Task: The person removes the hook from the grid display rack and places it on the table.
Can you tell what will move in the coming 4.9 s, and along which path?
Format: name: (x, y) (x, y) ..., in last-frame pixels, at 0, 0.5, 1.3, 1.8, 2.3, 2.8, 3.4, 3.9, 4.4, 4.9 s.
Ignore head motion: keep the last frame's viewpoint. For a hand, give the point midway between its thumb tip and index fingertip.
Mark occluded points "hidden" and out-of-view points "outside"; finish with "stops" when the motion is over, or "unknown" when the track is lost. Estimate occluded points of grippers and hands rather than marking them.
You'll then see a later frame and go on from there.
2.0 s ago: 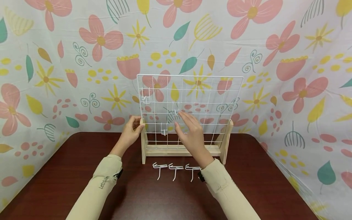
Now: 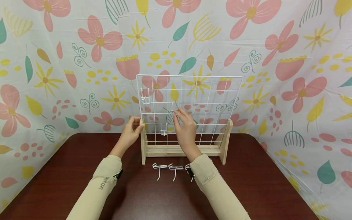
white wire hook: (175, 111) (175, 110) (175, 108) (177, 107) (181, 109) (186, 113) (192, 118) (196, 122) (199, 128) (201, 134)
right hand: (180, 113) (180, 112) (179, 110) (182, 110) (186, 113) (192, 117) (198, 122) (201, 126) (206, 133) (209, 141)

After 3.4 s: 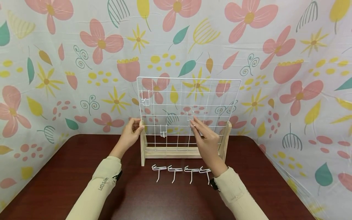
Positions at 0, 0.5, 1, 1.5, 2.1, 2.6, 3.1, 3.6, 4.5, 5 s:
white wire hook: (191, 119) (195, 124) (198, 129) (200, 136) (201, 147) (202, 155) (202, 162) (202, 168) (200, 174) (200, 176)
right hand: (197, 123) (200, 128) (205, 134) (208, 142) (209, 154) (210, 162) (212, 169) (212, 175) (210, 182) (210, 184)

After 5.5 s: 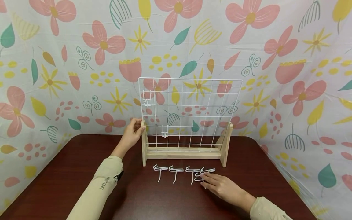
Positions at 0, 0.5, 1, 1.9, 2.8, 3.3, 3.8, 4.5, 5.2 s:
right hand: (210, 185) (207, 188) (207, 190) (207, 186) (199, 163) (193, 147) (188, 134) (175, 128) (171, 132)

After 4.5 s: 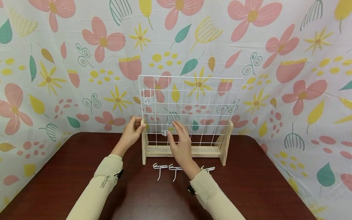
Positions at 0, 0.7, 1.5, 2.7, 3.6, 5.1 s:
white wire hook: (164, 131) (164, 131) (165, 131) (165, 128) (168, 126) (180, 135)
right hand: (175, 127) (171, 131) (172, 131) (170, 129) (173, 128) (186, 138)

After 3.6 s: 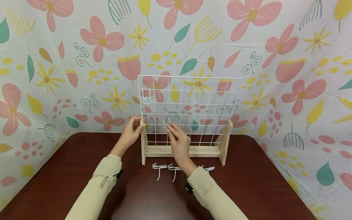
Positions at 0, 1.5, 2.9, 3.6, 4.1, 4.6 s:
white wire hook: (167, 126) (179, 135) (184, 159) (183, 171) (183, 175) (182, 176)
right hand: (172, 128) (185, 138) (190, 166) (190, 177) (189, 181) (188, 183)

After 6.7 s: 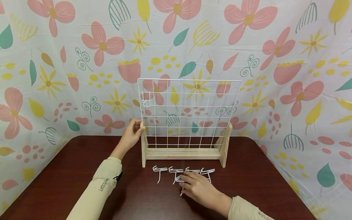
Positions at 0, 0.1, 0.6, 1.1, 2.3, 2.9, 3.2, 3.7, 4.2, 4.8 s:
right hand: (187, 187) (187, 186) (186, 178) (178, 162) (168, 128) (162, 118) (159, 113) (153, 106) (151, 102) (151, 99)

